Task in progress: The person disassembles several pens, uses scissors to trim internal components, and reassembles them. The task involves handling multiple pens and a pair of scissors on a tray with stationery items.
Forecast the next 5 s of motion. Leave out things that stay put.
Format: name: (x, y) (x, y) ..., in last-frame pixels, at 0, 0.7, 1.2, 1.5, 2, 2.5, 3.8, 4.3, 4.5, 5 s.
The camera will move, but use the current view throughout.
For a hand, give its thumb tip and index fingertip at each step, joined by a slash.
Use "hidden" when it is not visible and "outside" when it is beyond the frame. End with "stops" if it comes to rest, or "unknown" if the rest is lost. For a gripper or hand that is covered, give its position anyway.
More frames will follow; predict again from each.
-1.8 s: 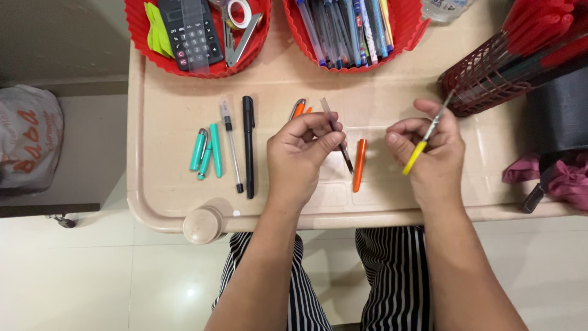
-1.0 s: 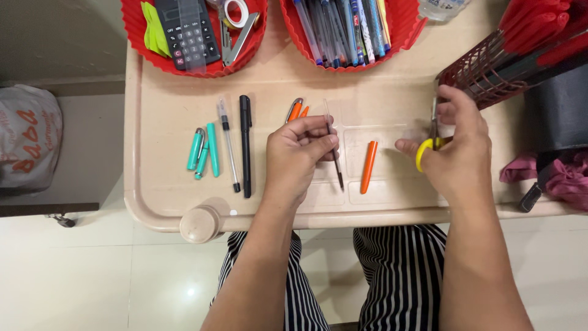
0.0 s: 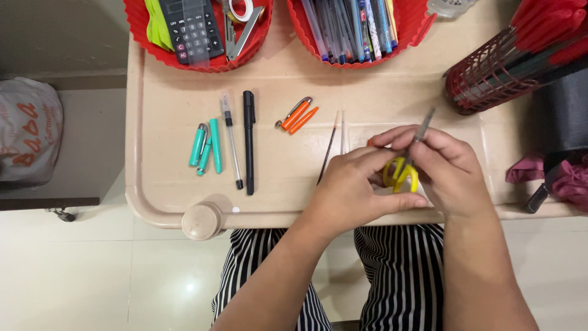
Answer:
yellow-handled scissors: (410, 154) (443, 121) (429, 134) (419, 167) (440, 146) (438, 145) (403, 152) (393, 152) (391, 152) (385, 153)
dark ink refill: (329, 150) (327, 146) (355, 138) (372, 146) (341, 130) (354, 143) (344, 145) (347, 145) stops
clear empty refill: (343, 147) (343, 147) (343, 147) (343, 147) (343, 147) (348, 150) (380, 136) (365, 141) stops
left hand: (420, 206)/(402, 157) (317, 150)/(316, 149) (343, 143)/(336, 141) (355, 154)/(358, 145) (338, 139)/(340, 128) (345, 150)/(342, 148) (355, 142)/(353, 130) (353, 145)/(352, 131) (353, 145)/(356, 132) (351, 146)/(358, 129)
right hand: (414, 145)/(397, 143) (422, 141)/(444, 103) (417, 154)/(418, 114) (424, 188)/(400, 167) (431, 154)/(419, 144) (413, 145)/(418, 135) (369, 143)/(390, 143) (360, 147)/(375, 134) (361, 147)/(371, 137) (355, 149)/(367, 139)

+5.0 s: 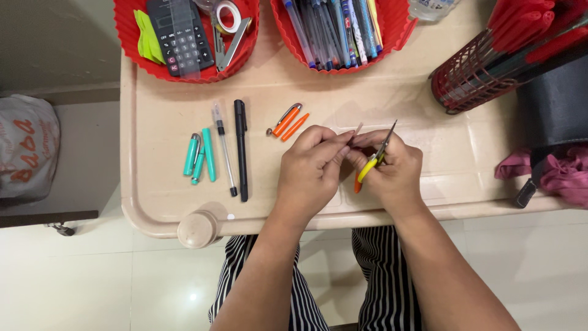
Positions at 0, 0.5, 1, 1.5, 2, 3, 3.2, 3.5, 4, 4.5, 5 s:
yellow-handled scissors: (379, 154) (374, 157) (370, 156) (371, 157) (371, 156) (406, 162) (413, 181) (410, 192) (410, 191) (409, 190) (403, 190)
dark ink refill: (341, 147) (341, 149) (341, 144) (341, 147) (343, 148) (335, 188) (330, 207) (340, 211) (342, 210) (340, 207) (349, 181)
clear empty refill: (354, 144) (351, 146) (345, 144) (343, 147) (346, 148) (336, 188) (331, 206) (341, 212) (342, 211) (339, 208) (349, 182)
left hand: (345, 148)/(351, 132) (352, 146)/(351, 137) (349, 146)/(346, 124) (351, 147)/(349, 134) (355, 149)/(354, 122) (346, 159)/(349, 153) (350, 174)/(355, 170) (363, 190)/(369, 185) (368, 190)/(372, 186) (368, 190)/(374, 184) (363, 180)/(370, 175)
right hand: (350, 151)/(360, 141) (352, 152)/(359, 142) (351, 153)/(352, 141) (349, 156)/(353, 143) (350, 155)/(355, 144) (376, 184)/(387, 171) (413, 206)/(403, 194) (419, 218)/(405, 206) (421, 216)/(405, 207) (424, 213)/(402, 207) (397, 218)/(400, 203)

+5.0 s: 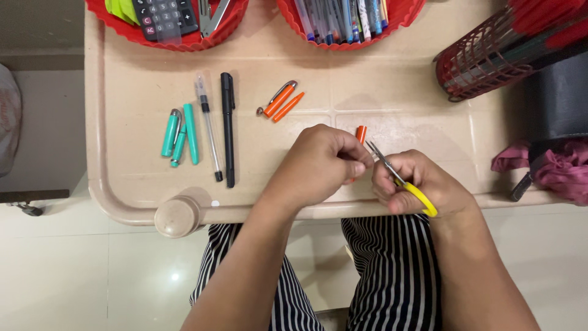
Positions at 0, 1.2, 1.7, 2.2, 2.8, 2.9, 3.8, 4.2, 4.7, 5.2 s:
yellow-handled scissors: (401, 180) (398, 177) (409, 207) (408, 209) (405, 205) (406, 205) (491, 150) (473, 163) (476, 145) (468, 148)
dark ink refill: (345, 170) (336, 166) (343, 183) (342, 183) (340, 187) (340, 186) (364, 177) (373, 177) (332, 167) (346, 162)
clear empty refill: (345, 171) (336, 168) (344, 185) (342, 186) (340, 189) (340, 188) (365, 179) (375, 180) (336, 170) (340, 163)
left hand: (359, 169)/(367, 164) (377, 156)/(370, 150) (383, 186)/(378, 182) (380, 192)/(376, 186) (380, 192)/(376, 188) (377, 193)/(373, 191) (425, 191)/(403, 154) (458, 222)/(437, 164) (354, 123)/(367, 106) (346, 117)/(366, 87)
right hand: (393, 211)/(397, 194) (372, 199)/(371, 184) (384, 211)/(398, 213) (376, 221)/(393, 216) (376, 215)/(393, 214) (379, 215)/(392, 211) (455, 146)/(483, 98) (429, 194)/(431, 123) (450, 128)/(459, 112) (346, 172)/(351, 156)

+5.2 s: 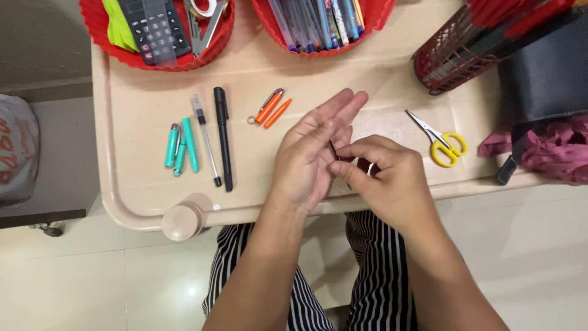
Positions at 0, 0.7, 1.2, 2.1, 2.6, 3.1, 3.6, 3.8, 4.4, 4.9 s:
dark ink refill: (337, 158) (369, 128) (393, 120) (390, 123) (391, 120) (409, 119) (401, 125) (396, 129) (397, 128) (369, 136)
orange tapered pen tip section: (277, 113) (285, 114) (290, 115) (325, 133) (325, 133) (322, 127) (317, 104) (320, 111) (319, 112) (324, 117)
orange pen cap with metal clip: (268, 108) (268, 108) (270, 105) (299, 114) (292, 113) (311, 133) (309, 130) (311, 133) (313, 136) (326, 146)
left hand: (332, 118)/(349, 91) (322, 124)/(307, 96) (284, 131)/(278, 118) (301, 120)/(276, 85) (291, 118)/(271, 96) (326, 133)/(313, 134) (312, 113)/(318, 101) (315, 116)/(320, 110) (317, 116)/(318, 110) (323, 122)/(324, 115)
right hand: (338, 167)/(342, 153) (366, 133)/(366, 132) (392, 124)/(391, 119) (401, 121)/(412, 109) (403, 121)/(415, 114) (413, 120)/(427, 112) (404, 126)/(416, 118) (401, 127)/(413, 121) (402, 129)/(415, 122) (352, 138)/(360, 131)

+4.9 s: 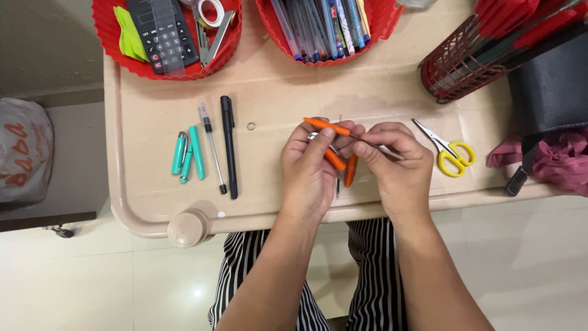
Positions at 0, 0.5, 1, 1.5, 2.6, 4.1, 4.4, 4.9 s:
dark ink refill: (372, 144) (337, 130) (352, 139) (354, 141) (372, 142) (359, 150) (359, 150) (360, 144)
orange pen barrel: (352, 164) (372, 144) (383, 153) (388, 144) (388, 149) (368, 157) (370, 156) (371, 152)
orange tapered pen tip section: (327, 126) (297, 118) (323, 124) (325, 120) (353, 131) (344, 133) (339, 136) (266, 109)
orange pen cap with metal clip: (329, 154) (302, 146) (320, 152) (339, 169) (337, 153) stops
left hand: (327, 129)/(327, 122) (301, 120)/(298, 112) (326, 127)/(327, 118) (331, 125)/(326, 110) (347, 139)/(346, 123) (350, 142)/(348, 132) (344, 141)/(336, 136) (267, 115)/(268, 104)
right hand: (356, 146)/(363, 139) (375, 147)/(380, 133) (362, 143)/(366, 141) (369, 134)/(368, 134) (363, 147)/(370, 132) (362, 147)/(351, 138) (347, 149)/(350, 138) (346, 147)/(356, 137)

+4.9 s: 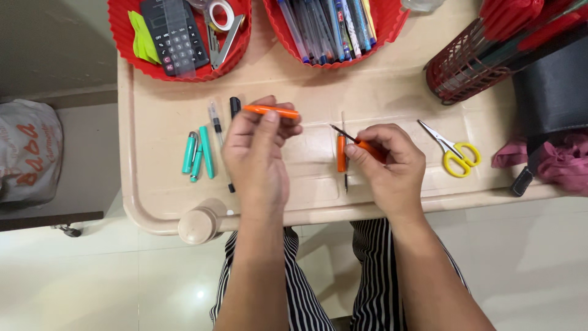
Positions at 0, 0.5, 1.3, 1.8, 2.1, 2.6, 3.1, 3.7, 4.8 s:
dark ink refill: (364, 145) (370, 142) (363, 150) (358, 150) (357, 148) (362, 148) (359, 150) (360, 151) (354, 153)
orange pen barrel: (375, 153) (380, 149) (376, 156) (376, 156) (375, 155) (381, 154) (375, 156) (373, 159) (364, 168)
orange tapered pen tip section: (272, 111) (252, 133) (326, 150) (288, 119) (314, 126) (301, 125) (340, 137) stops
left hand: (272, 117)/(273, 106) (261, 132)/(255, 137) (355, 150)/(351, 138) (293, 118)/(299, 103) (325, 126)/(331, 112) (307, 121)/(317, 111) (353, 141)/(357, 119) (347, 143)/(344, 132) (346, 143)/(345, 130)
right hand: (350, 148)/(360, 139) (360, 143)/(363, 131) (355, 155)/(363, 138) (360, 158)/(365, 147) (357, 155)/(361, 144) (365, 154)/(369, 143) (351, 155)/(360, 144) (354, 157)/(361, 143) (366, 148)/(356, 140)

